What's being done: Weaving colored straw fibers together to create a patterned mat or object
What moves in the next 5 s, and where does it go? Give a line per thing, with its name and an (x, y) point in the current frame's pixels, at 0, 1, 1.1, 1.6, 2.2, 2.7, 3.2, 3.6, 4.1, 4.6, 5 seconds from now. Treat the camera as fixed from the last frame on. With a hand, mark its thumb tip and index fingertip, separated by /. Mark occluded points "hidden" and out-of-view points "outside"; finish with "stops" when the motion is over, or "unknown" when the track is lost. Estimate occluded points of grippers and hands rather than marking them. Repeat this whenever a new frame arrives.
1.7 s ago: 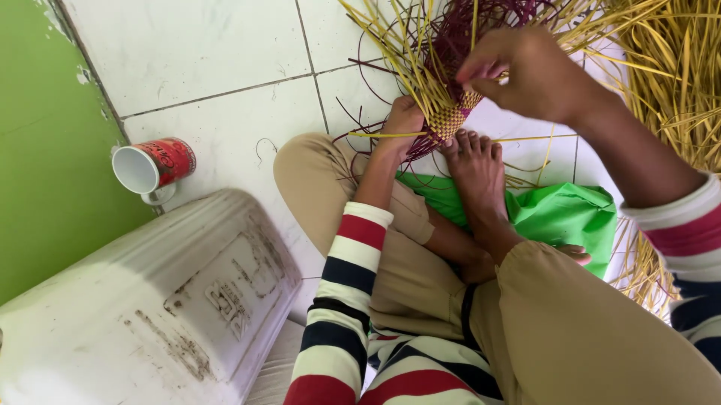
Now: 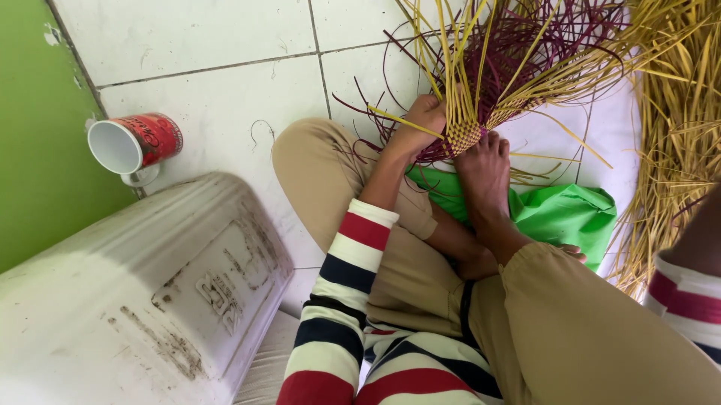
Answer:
left hand: (464, 91)/(453, 124) (453, 92)/(450, 119) (442, 89)/(450, 110) (419, 144)/(413, 138) (456, 141)/(445, 129) (458, 134)/(452, 128) (476, 133)/(468, 129) (475, 131)/(473, 127) (474, 133)/(468, 122) stops
right hand: (483, 155)/(486, 136) (466, 153)/(468, 148) (464, 154)/(467, 149) (466, 155)/(469, 152) (464, 132)/(460, 123) (467, 120)/(457, 117) (497, 111)/(486, 110) (500, 106)/(486, 106) (485, 125)/(476, 116) (487, 118)/(479, 114) (484, 129)/(480, 124)

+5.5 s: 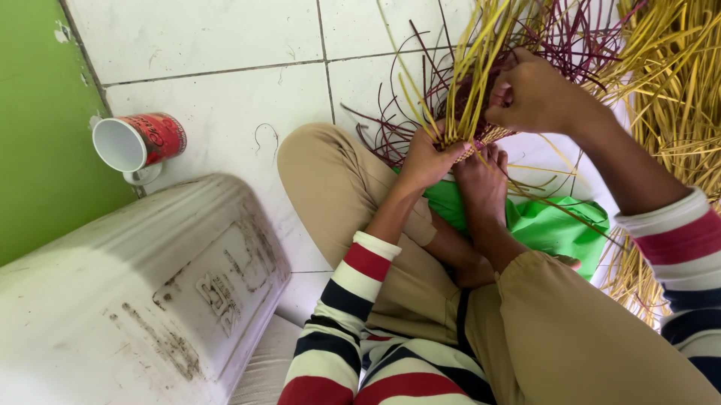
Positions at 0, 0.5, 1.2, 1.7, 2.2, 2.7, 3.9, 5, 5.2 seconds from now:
left hand: (471, 142)/(473, 130) (472, 142)/(470, 126) (471, 140)/(468, 125) (470, 140)/(468, 128) (470, 139)/(468, 128) (473, 139)/(463, 131) (471, 132)/(467, 126) (477, 123)/(475, 122) (480, 125)/(475, 125)
right hand: (489, 114)/(494, 118) (482, 134)/(469, 130) (480, 124)/(472, 117) (472, 118)/(467, 112) (471, 93)/(471, 73) unknown

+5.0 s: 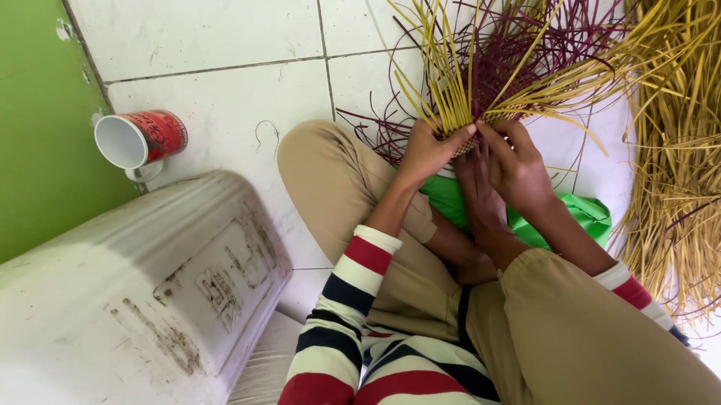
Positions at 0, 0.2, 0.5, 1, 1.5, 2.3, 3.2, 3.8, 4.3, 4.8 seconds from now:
yellow and purple straw weaving: (477, 115) (478, 115) (477, 116) (476, 118) (479, 122) (481, 120) (480, 99) (489, 78) (504, 65) (497, 71)
left hand: (477, 121)/(475, 119) (480, 123)/(475, 123) (475, 119)/(472, 128) (465, 107)/(454, 142) (431, 51)/(421, 60) (443, 155)/(439, 140) (451, 141)/(422, 136) (443, 123)/(440, 119) (467, 109)/(451, 104) (456, 106)/(448, 100)
right hand: (495, 136)/(480, 125) (504, 137)/(483, 125) (500, 132)/(490, 125) (480, 139)/(486, 137) (470, 153)/(482, 159) (473, 148)/(485, 142) (465, 122)/(463, 85) (504, 92)/(476, 46) (478, 104)/(471, 98) (479, 101)/(467, 81)

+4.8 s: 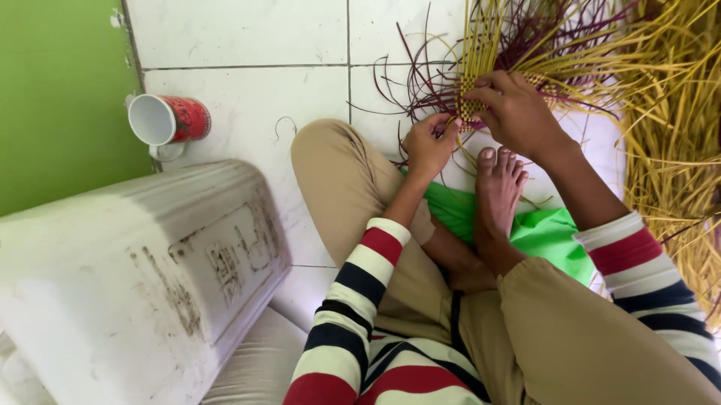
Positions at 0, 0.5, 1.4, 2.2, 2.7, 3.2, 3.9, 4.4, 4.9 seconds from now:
yellow and purple straw weaving: (496, 92) (495, 110) (488, 125) stops
left hand: (461, 122)/(453, 117) (450, 141)/(445, 134) (456, 151)/(449, 148) (459, 149)/(441, 140) (460, 144)/(452, 143) stops
right hand: (480, 113)/(471, 96) (537, 102)/(562, 85) (502, 133)/(526, 114) (466, 133)/(461, 129) (464, 139)/(461, 135) (456, 138)/(449, 132) (454, 137)/(461, 132) (466, 138)/(464, 134) (464, 141)/(467, 136)

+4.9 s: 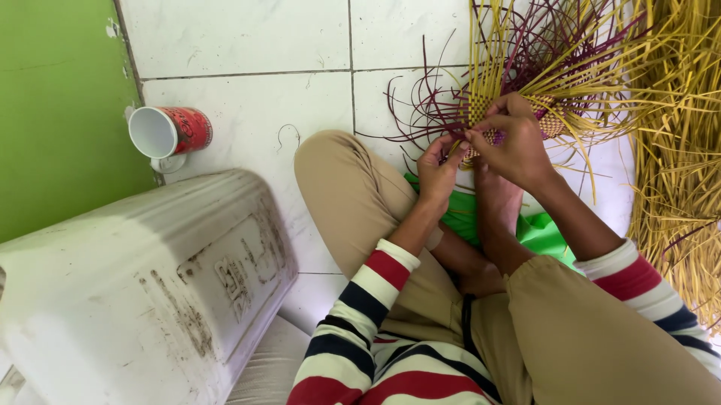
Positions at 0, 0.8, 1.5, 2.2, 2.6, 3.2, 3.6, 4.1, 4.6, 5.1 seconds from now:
left hand: (468, 141)/(461, 132) (468, 141)/(462, 141) (465, 138)/(458, 142) (456, 145)/(456, 140) (470, 137)/(464, 136) (458, 140)/(454, 141) (464, 138)/(458, 141) (462, 140)/(456, 143) (459, 141)/(459, 142) (467, 147)/(456, 151)
right hand: (473, 134)/(476, 129) (478, 143)/(478, 139) (462, 174)/(462, 165) (486, 163)/(478, 165) (483, 136)/(478, 129) (474, 128)/(467, 128) (471, 134)/(467, 132) (466, 151)/(469, 139) (466, 146)/(469, 136) (458, 114)/(461, 110)

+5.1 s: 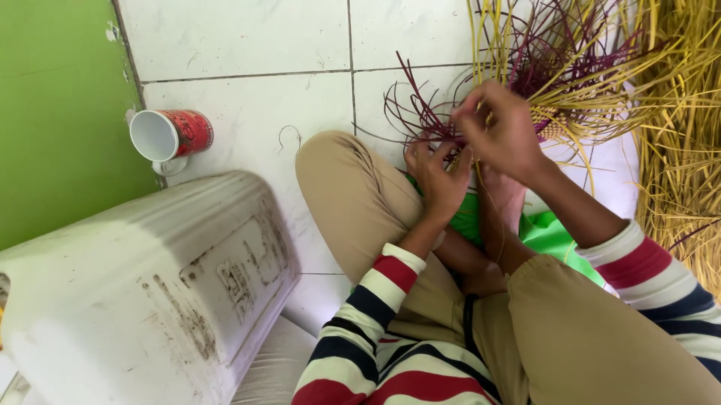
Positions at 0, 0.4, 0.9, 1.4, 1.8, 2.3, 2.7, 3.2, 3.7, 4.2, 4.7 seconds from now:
left hand: (467, 147)/(456, 151) (474, 146)/(470, 139) (474, 145)/(478, 134) (468, 146)/(468, 136) (469, 143)/(463, 133) (483, 138)/(475, 140) (482, 145)/(469, 131) (481, 146)/(472, 130) (479, 142)/(473, 128) (476, 141)/(472, 127) (463, 143)/(462, 134)
right hand: (457, 115)/(460, 110) (479, 137)/(481, 113) (491, 127)/(505, 117) (477, 146)/(477, 135) (476, 150)/(481, 141) (468, 181)/(468, 177) (490, 140)/(483, 133) (480, 141)/(478, 128) (482, 124)/(510, 99) (476, 135)/(484, 126) (476, 141)/(478, 137)

